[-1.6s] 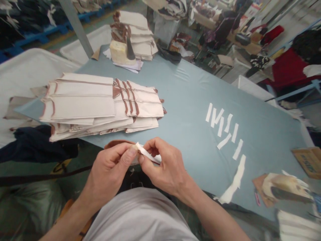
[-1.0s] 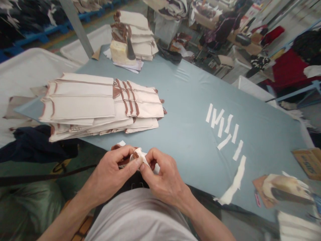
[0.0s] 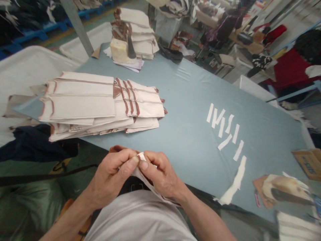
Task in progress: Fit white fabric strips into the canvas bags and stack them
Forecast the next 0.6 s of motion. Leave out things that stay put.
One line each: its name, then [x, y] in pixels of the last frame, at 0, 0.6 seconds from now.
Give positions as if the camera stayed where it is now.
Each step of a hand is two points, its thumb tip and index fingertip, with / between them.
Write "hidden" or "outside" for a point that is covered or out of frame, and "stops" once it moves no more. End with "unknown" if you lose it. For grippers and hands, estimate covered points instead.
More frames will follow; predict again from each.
cream canvas bag with brown lining: [143, 175] [137, 163]
right hand: [135, 163]/[151, 173] [143, 154]/[138, 142]

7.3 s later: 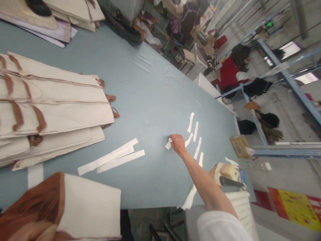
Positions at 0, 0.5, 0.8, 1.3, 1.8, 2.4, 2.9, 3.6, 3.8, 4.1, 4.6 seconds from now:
white fabric strip: [169, 143] [142, 150] hidden hidden hidden hidden hidden hidden hidden hidden hidden
right hand: [168, 139]/[169, 135] [141, 149]/[137, 147] unknown

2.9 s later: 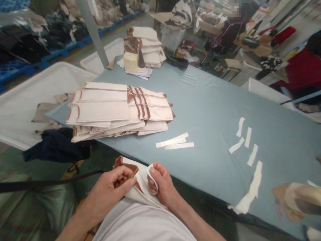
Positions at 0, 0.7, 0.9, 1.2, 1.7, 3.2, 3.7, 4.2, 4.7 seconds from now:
cream canvas bag with brown lining: [139, 184] [138, 182] [137, 180] [143, 169] [133, 162] [137, 171] [139, 169] [138, 167] [151, 179]
white fabric strip: [151, 179] [147, 178] [148, 177] [160, 161] [144, 161] [144, 166] [144, 165] [149, 167] [162, 186]
left hand: [136, 178]/[133, 184] [130, 180]/[129, 189] [129, 180]/[128, 189] [136, 164]/[142, 172] [137, 159]/[142, 165] [141, 164]/[145, 168] [139, 165]/[144, 169] [141, 162]/[149, 164] [145, 162]/[153, 167]
right hand: [150, 168]/[150, 173] [146, 171]/[148, 175] [148, 167]/[150, 172] [158, 156]/[162, 163] [145, 156]/[150, 165] [144, 161]/[149, 169] [142, 162]/[150, 167] [149, 155]/[150, 165] [162, 155]/[161, 148]

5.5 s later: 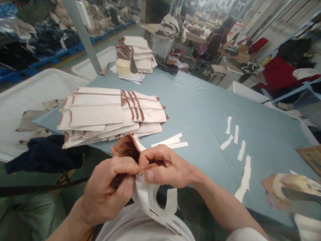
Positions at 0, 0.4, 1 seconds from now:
white fabric strip: [153, 201] [152, 195] [156, 194]
left hand: [129, 173]/[138, 175] [132, 169]/[142, 171] [138, 177]/[135, 186]
right hand: [140, 179]/[149, 177] [143, 174]/[148, 172] [154, 179]/[154, 180]

